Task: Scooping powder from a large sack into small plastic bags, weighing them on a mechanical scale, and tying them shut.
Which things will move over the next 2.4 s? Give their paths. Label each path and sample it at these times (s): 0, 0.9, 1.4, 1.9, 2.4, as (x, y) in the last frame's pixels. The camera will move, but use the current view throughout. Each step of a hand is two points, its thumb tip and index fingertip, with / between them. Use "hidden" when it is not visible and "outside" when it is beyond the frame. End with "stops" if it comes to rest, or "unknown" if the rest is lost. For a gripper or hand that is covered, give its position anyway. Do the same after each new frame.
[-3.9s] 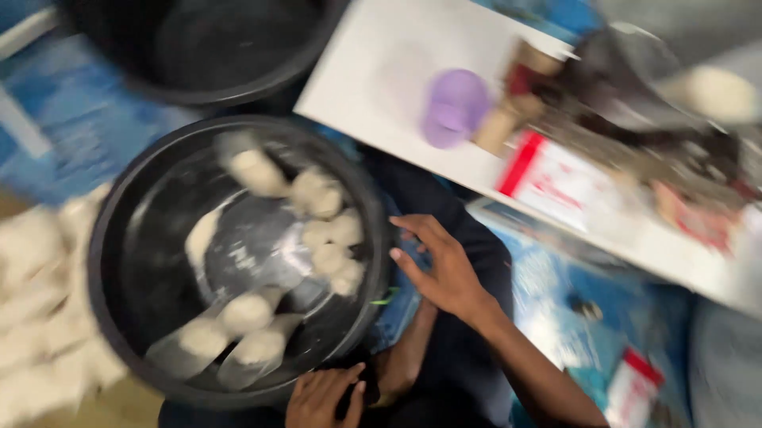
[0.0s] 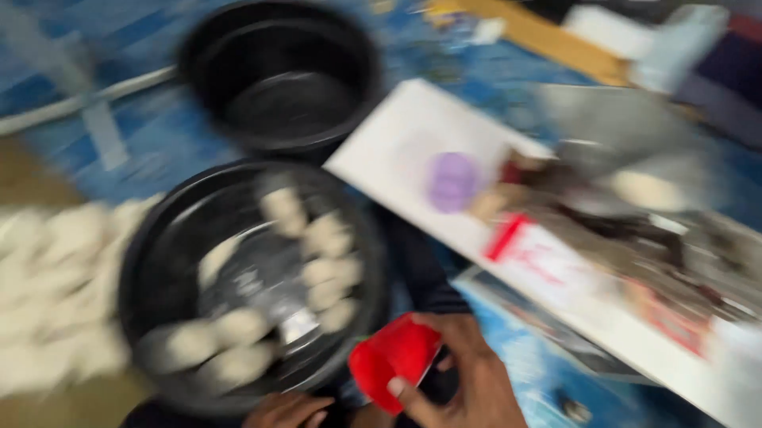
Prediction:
red plastic scoop: (394, 360) (184, 244) (193, 251) (156, 254) (173, 250)
left hand: (321, 409)/(332, 399) (47, 417)/(59, 400) outside/(50, 414) stops
right hand: (397, 384)/(415, 315) (167, 244)/(203, 229) (182, 266)/(179, 256) (157, 246)/(181, 246) (176, 253)/(183, 229)

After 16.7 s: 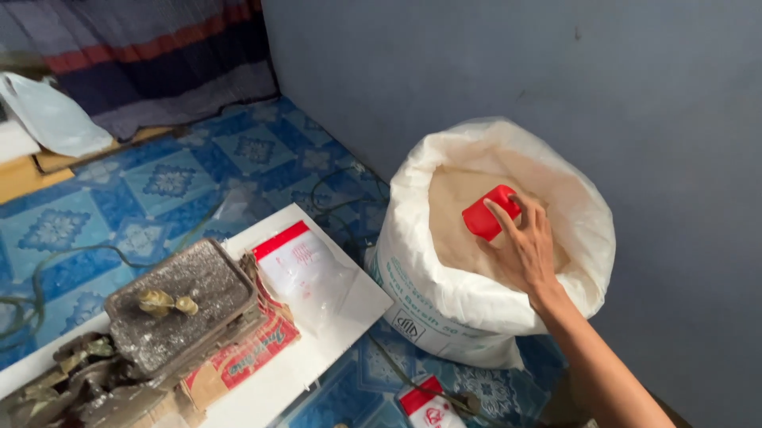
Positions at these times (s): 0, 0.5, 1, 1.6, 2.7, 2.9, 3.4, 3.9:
red plastic scoop: (491, 213) (482, 224) (455, 257) hidden hidden hidden hidden hidden
right hand: (483, 239)/(488, 201) (477, 249)/(478, 220) (371, 262)/(370, 238) outside outside unknown

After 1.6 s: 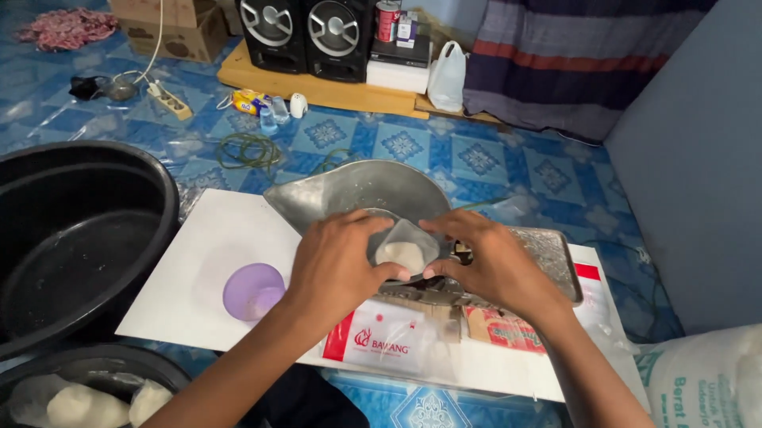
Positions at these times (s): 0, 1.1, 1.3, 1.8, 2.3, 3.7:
small clear plastic bag of powder: (402, 251) (374, 198) (318, 228) outside outside outside
left hand: (396, 272)/(388, 224) (330, 158)/(335, 163) (238, 189)/(263, 208) outside outside outside
right hand: (428, 273)/(426, 229) (403, 152)/(403, 157) (357, 167)/(343, 185) outside outside outside

